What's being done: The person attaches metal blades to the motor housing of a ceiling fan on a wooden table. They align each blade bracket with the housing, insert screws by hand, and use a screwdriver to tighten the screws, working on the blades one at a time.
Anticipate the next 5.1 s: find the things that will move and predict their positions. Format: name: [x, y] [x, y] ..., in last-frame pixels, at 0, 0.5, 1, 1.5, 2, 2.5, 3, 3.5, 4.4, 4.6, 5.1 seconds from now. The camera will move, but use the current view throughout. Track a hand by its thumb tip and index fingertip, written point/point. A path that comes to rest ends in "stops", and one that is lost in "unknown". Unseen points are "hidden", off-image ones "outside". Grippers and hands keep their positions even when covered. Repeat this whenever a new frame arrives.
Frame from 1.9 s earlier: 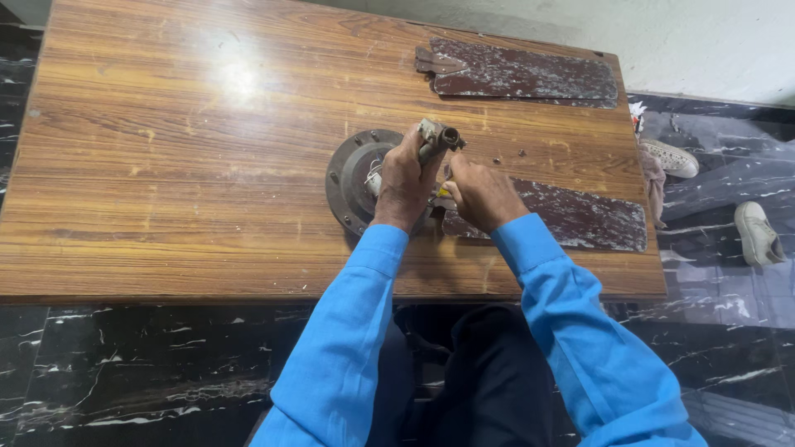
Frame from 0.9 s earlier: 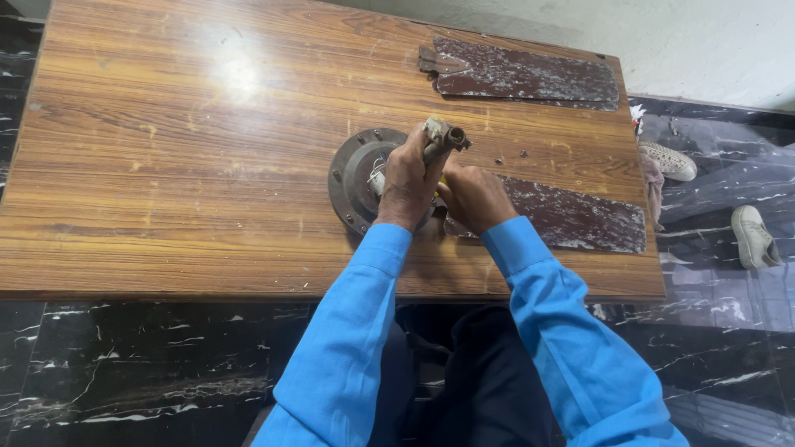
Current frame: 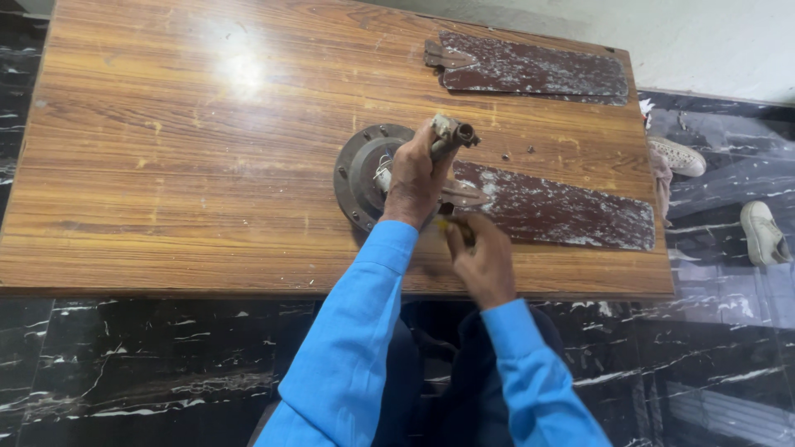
ceiling fan motor with downrod and attached blade: [385, 179] [391, 177] [405, 178] [414, 184] [410, 182] [408, 180] [397, 183] stops
yellow-handled screwdriver: [448, 225] [455, 251] [463, 252] [455, 246] stops
metal hanging shackle with rubber roller: [442, 128] [442, 128] [442, 128] [442, 128] [442, 128] [437, 133] [432, 128] [433, 125] [397, 85] [382, 88] [380, 94]
left hand: [457, 141]/[446, 126] [457, 143]/[448, 132] [466, 140]/[461, 134] [470, 142]/[457, 143] [464, 149]/[454, 139] [372, 161]/[369, 158] [362, 183]/[352, 173] [383, 223]/[362, 216] [388, 217]/[365, 212] [387, 218]/[367, 212] [405, 220]/[383, 210]
right hand: [450, 229]/[450, 221] [459, 259]/[470, 254] [477, 261]/[489, 245] [438, 224]/[460, 188] [414, 177]/[417, 163] [405, 172]/[412, 167] [403, 176]/[410, 169] [410, 174]/[409, 162] [392, 155]/[402, 107] [387, 159]/[390, 111] [385, 160]/[387, 107]

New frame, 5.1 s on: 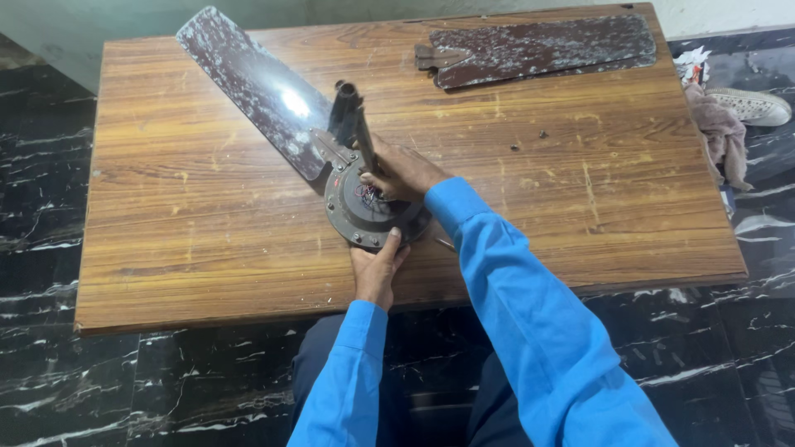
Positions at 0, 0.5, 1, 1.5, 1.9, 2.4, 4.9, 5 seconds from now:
ceiling fan motor with downrod and attached blade: [378, 199] [378, 194] [379, 195] [371, 195] [365, 190] [361, 182] [370, 196] [370, 196]
metal hanging shackle with rubber roller: [342, 117] [352, 104] stops
left hand: [396, 232]/[378, 224] [400, 228]/[409, 234] [375, 234]/[372, 242] [375, 228]/[373, 235] [359, 201]/[354, 202] [359, 199]/[349, 201] unknown
right hand: [363, 178]/[354, 126] [424, 173]/[429, 145] [462, 266]/[477, 238] [466, 273]/[472, 235] [470, 181]/[465, 172] [370, 112]/[349, 100] [462, 264]/[484, 229] [461, 264]/[484, 227]

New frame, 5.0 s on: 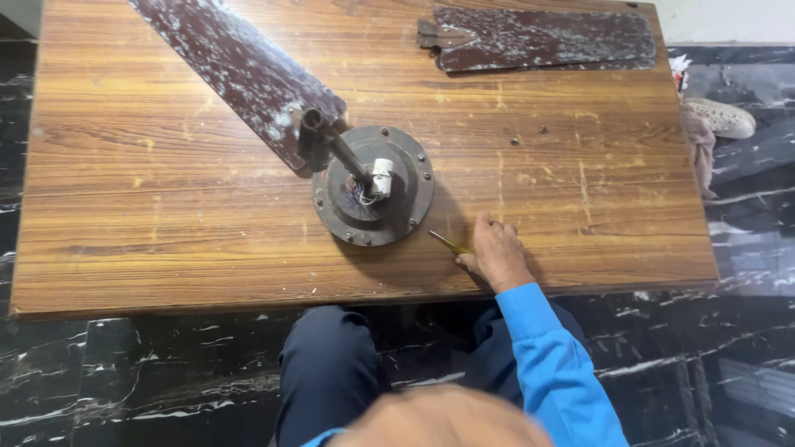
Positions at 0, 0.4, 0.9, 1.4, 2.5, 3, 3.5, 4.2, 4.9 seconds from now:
metal hanging shackle with rubber roller: [314, 147] [314, 147] [298, 149] [298, 147] [297, 148] [297, 149] [299, 150] [299, 149] [213, 143]
long metal bolt: hidden hidden hidden hidden hidden hidden hidden [323, 155] [376, 238]
right hand: [458, 260]/[484, 224] [458, 261]/[486, 223] [458, 262]/[483, 231] [459, 262]/[481, 236] [320, 144]/[331, 147] [317, 149]/[329, 145] [319, 151]/[331, 149] [328, 177]/[328, 159] [390, 243]/[385, 232]

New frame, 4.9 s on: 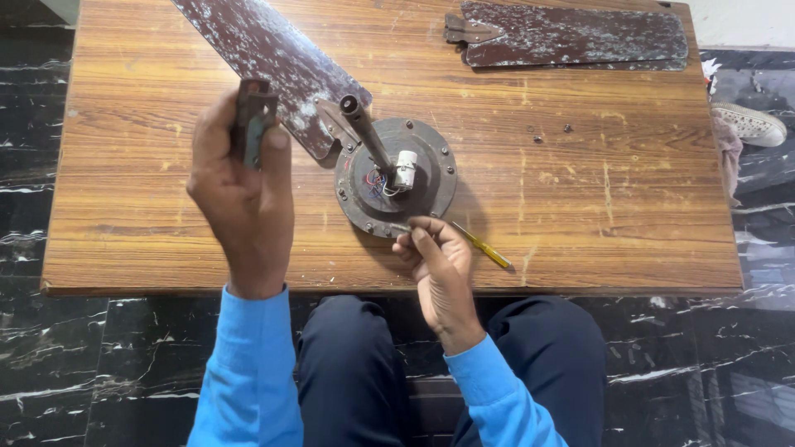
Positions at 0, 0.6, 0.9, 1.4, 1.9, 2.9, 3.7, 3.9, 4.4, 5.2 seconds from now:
metal hanging shackle with rubber roller: [253, 124] [240, 185] [234, 192] [250, 190] [334, 191] [443, 211] [459, 219] [442, 233] [420, 241] [380, 208]
long metal bolt: [402, 227] hidden hidden hidden hidden [574, 140] [564, 139] stops
left hand: [280, 129]/[258, 99] [258, 182]/[249, 166] [250, 188]/[241, 174] [265, 185]/[261, 173] [351, 192]/[344, 172] [460, 220]/[452, 192] [473, 232]/[457, 196] [460, 244]/[443, 210] [434, 259]/[414, 220] [400, 233]/[367, 175]
right hand: [417, 232]/[412, 221] [341, 221]/[344, 211] [336, 215]/[339, 206] [335, 209]/[335, 208] [529, 150]/[531, 155] [574, 141]/[584, 126] [587, 153]/[608, 142] [605, 155]/[617, 145] [450, 265]/[439, 207] [384, 242]/[378, 194]

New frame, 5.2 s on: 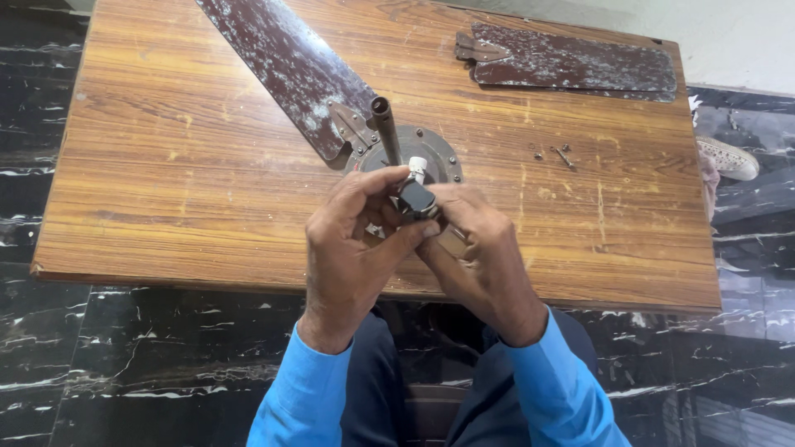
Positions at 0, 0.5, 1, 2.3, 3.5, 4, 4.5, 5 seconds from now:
metal hanging shackle with rubber roller: [416, 201] [429, 141] [391, 77] [361, 102] [368, 111] [368, 104] [365, 108] [371, 92]
left hand: [434, 225]/[409, 169] [384, 174]/[370, 139] [379, 129]/[368, 100] [381, 136]/[353, 98] [381, 142]/[363, 105] [384, 135]/[368, 98] [380, 135]/[364, 101] [362, 120]/[358, 96]
right hand: [415, 235]/[416, 188] [413, 182]/[437, 108] [380, 112]/[397, 49] [363, 126]/[359, 76] [369, 137]/[355, 82] [376, 135]/[378, 56] [382, 150]/[387, 82] [378, 119]/[380, 70]

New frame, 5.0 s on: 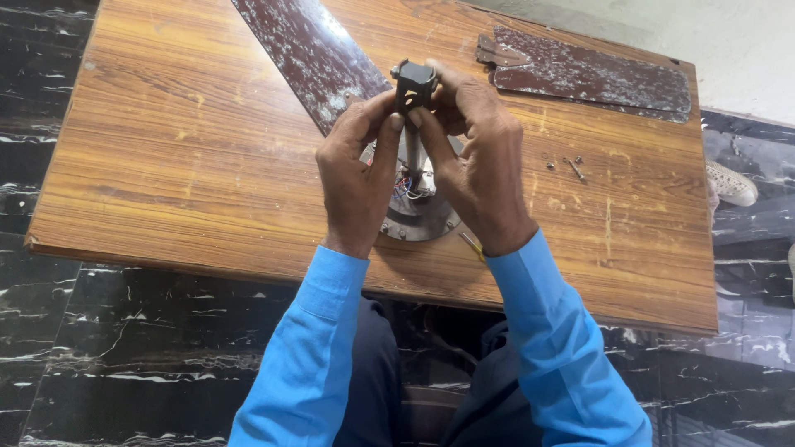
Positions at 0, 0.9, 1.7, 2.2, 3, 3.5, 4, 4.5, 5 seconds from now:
ceiling fan motor with downrod and attached blade: [411, 184] [433, 179] [442, 174] [441, 178] [438, 177] [438, 171] [437, 174] [443, 182] [444, 183]
metal hanging shackle with rubber roller: [414, 87] [585, 96] [607, 182] stops
left hand: [399, 114]/[398, 90] [424, 139]/[415, 116] [442, 166]/[433, 145] [435, 177]/[427, 143] [447, 184]/[426, 163] [454, 169]/[427, 160] [457, 173]/[427, 163] [452, 161]/[443, 158] [454, 151]/[442, 159]
right hand: [417, 115]/[427, 65] [587, 114]/[575, 108] [611, 183]/[613, 194] [624, 188]/[625, 193] [505, 209]/[514, 210] [495, 188]/[504, 188] [490, 262]/[493, 251] [487, 269]/[502, 248] [486, 265]/[502, 244]

